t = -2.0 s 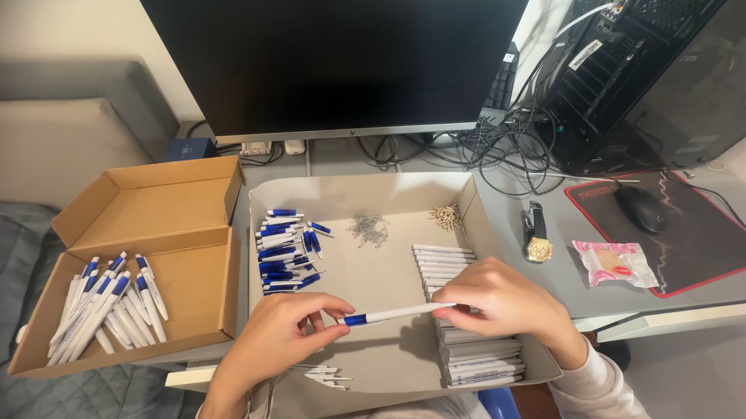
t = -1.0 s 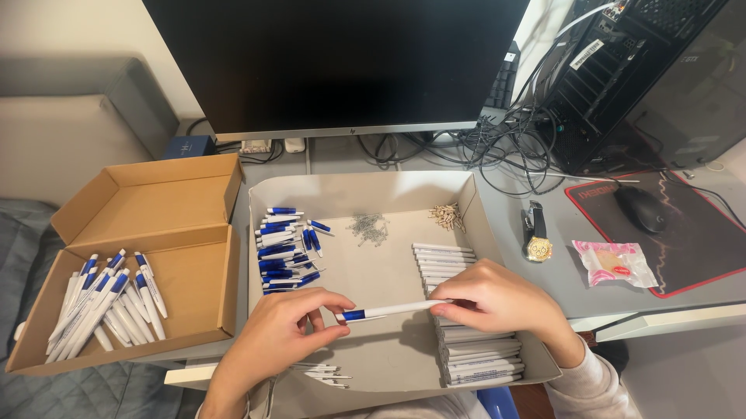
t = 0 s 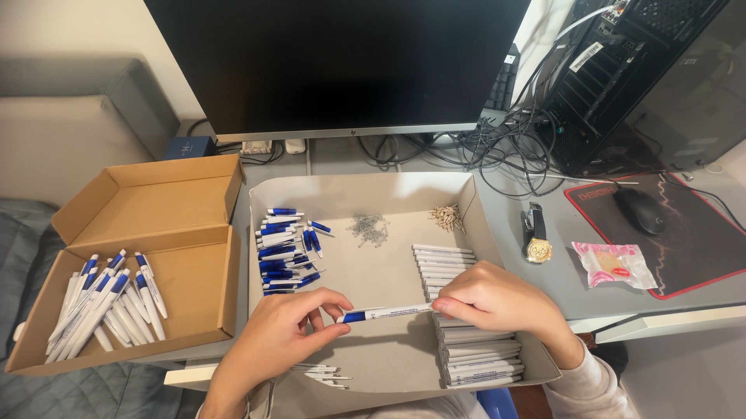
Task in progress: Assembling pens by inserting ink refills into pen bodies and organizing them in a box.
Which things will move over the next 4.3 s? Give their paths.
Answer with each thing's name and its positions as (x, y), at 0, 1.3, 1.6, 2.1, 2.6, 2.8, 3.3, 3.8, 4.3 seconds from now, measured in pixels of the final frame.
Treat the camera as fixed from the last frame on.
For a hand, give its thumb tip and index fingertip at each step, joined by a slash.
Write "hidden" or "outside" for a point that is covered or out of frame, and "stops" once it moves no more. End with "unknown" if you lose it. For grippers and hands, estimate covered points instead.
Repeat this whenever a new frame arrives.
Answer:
left hand: (345, 329)/(348, 317) (342, 319)/(346, 335) (342, 319)/(348, 332) (342, 319)/(349, 332) (341, 318)/(347, 336) (339, 317)/(343, 342) (349, 329)/(358, 311) (347, 328)/(352, 317) (348, 329)/(353, 321)
right hand: (437, 302)/(459, 317) (435, 303)/(468, 308) (434, 303)/(469, 308) (434, 305)/(464, 308) (432, 308)/(450, 311) (433, 309)/(437, 309) (434, 304)/(437, 301) (435, 300)/(443, 309) (434, 300)/(444, 309)

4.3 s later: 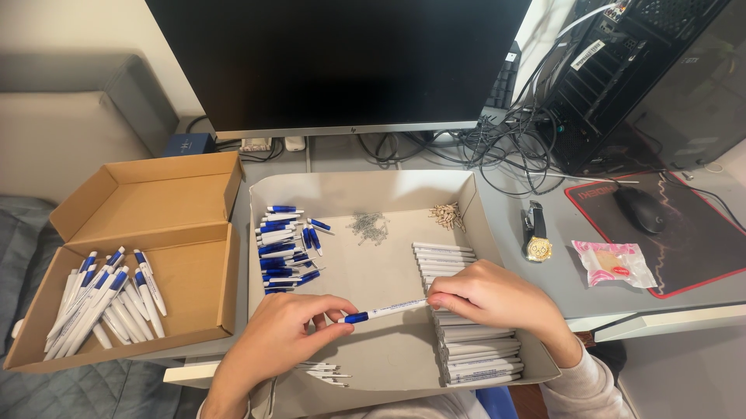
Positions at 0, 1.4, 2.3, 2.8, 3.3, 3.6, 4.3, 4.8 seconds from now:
left hand: (348, 327)/(353, 319) (345, 318)/(354, 328) (348, 326)/(352, 316) (347, 325)/(353, 318) (346, 325)/(353, 322) (348, 323)/(355, 323) (345, 316)/(349, 335) (345, 317)/(356, 326)

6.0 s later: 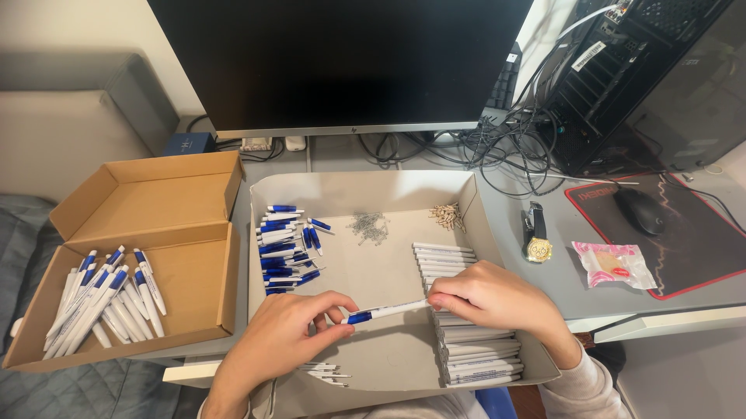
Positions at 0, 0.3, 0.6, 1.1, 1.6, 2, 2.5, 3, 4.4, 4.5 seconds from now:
left hand: (348, 326)/(352, 317) (347, 325)/(355, 318) (348, 321)/(355, 319) (345, 318)/(351, 330) (342, 313)/(354, 326) (347, 325)/(357, 317) (348, 324)/(355, 317) (347, 320)/(356, 318) (348, 327)/(356, 320) (348, 326)/(358, 316)

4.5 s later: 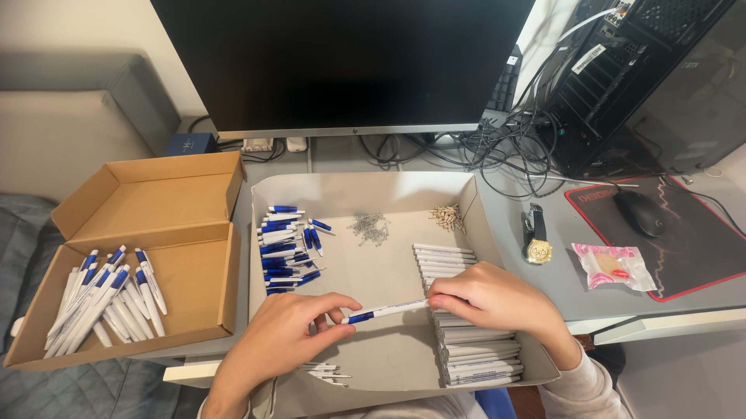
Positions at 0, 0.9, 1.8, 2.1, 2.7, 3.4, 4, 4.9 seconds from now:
white pen barrel: (410, 306) (412, 306) (413, 303) (415, 296) (434, 273) (428, 281) (425, 293) (423, 297)
blue pen cap with clicker: (360, 315) (360, 315) (361, 313) (356, 304) (334, 265) (381, 192) (443, 181) (408, 176)
left hand: (348, 326)/(357, 316) (348, 321)/(357, 318) (342, 310)/(346, 337) (335, 304)/(347, 319) (315, 272)/(327, 263) (366, 197)/(373, 187) (428, 174)/(433, 175) (381, 170)/(394, 170)
right hand: (434, 300)/(444, 308) (433, 304)/(438, 307) (433, 305)/(437, 300) (436, 297)/(439, 294) (444, 281)/(445, 288) (439, 282)/(436, 288) (439, 297)/(426, 291) (438, 299)/(425, 293)

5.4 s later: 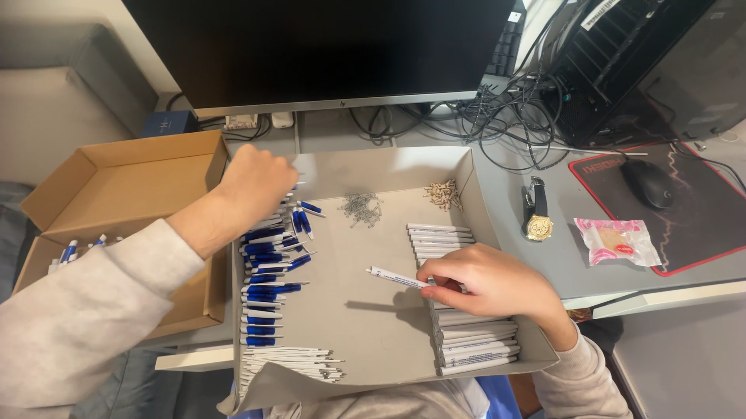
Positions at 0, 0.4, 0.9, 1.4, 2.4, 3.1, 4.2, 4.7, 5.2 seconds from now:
white pen barrel: (411, 282) (410, 282) (410, 281) (409, 283) (421, 290) (432, 296) (436, 286) (439, 284) (442, 284)
blue pen cap with clicker: (323, 176) (277, 192) (277, 191) hidden hidden hidden hidden hidden hidden
thin white ink refill: hidden hidden hidden hidden hidden hidden hidden (388, 288) (362, 288)
left hand: (265, 184)/(270, 191) (245, 189)/(247, 195) (242, 192)/(244, 198) (297, 208)/(310, 207) (341, 294)/(356, 298) (365, 302)/(376, 310) (343, 295)/(390, 281) (313, 303)/(337, 303) (293, 302)/(315, 301)
right hand: (429, 285)/(415, 280) (429, 285)/(418, 281) (429, 285)/(416, 281) (428, 287)/(421, 285) (425, 296)/(435, 295) (425, 308)/(427, 296) (429, 293)/(395, 279) (426, 290)/(407, 288) (425, 290)/(410, 288)

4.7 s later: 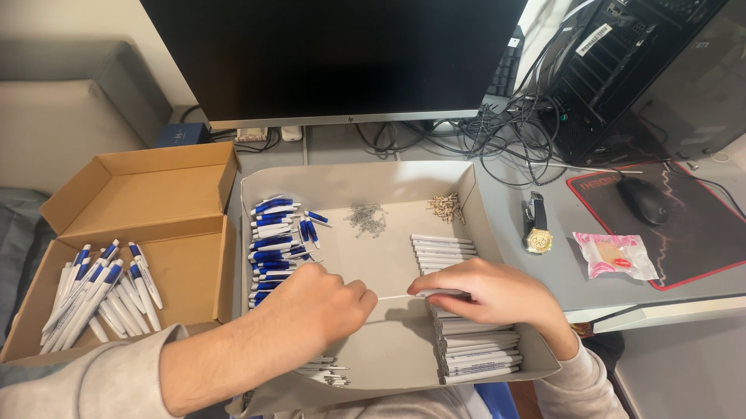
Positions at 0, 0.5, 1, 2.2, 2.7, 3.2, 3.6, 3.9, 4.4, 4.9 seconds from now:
white pen barrel: (445, 292) (448, 292) (446, 292) (447, 293) (445, 295) (427, 306) (420, 311) (423, 305) (451, 303) (462, 303)
thin white ink refill: (394, 297) (370, 295) (327, 327) hidden hidden hidden hidden hidden hidden hidden
left hand: (321, 310)/(344, 310) (302, 308)/(324, 307) (261, 310)/(279, 329) (281, 330)/(276, 334) (369, 313)/(375, 305) (402, 318)/(416, 307) (396, 322)/(408, 310) (393, 319)/(402, 311) (356, 228)/(366, 222) (356, 201)/(374, 194)
right hand: (432, 298)/(414, 296) (431, 297)/(417, 296) (431, 298)/(417, 296) (431, 297)/(416, 294) (439, 294)/(408, 293) (426, 307)/(409, 309) (425, 309)/(414, 312) (430, 305)/(418, 307) (456, 306)/(448, 307) (465, 307)/(449, 302)

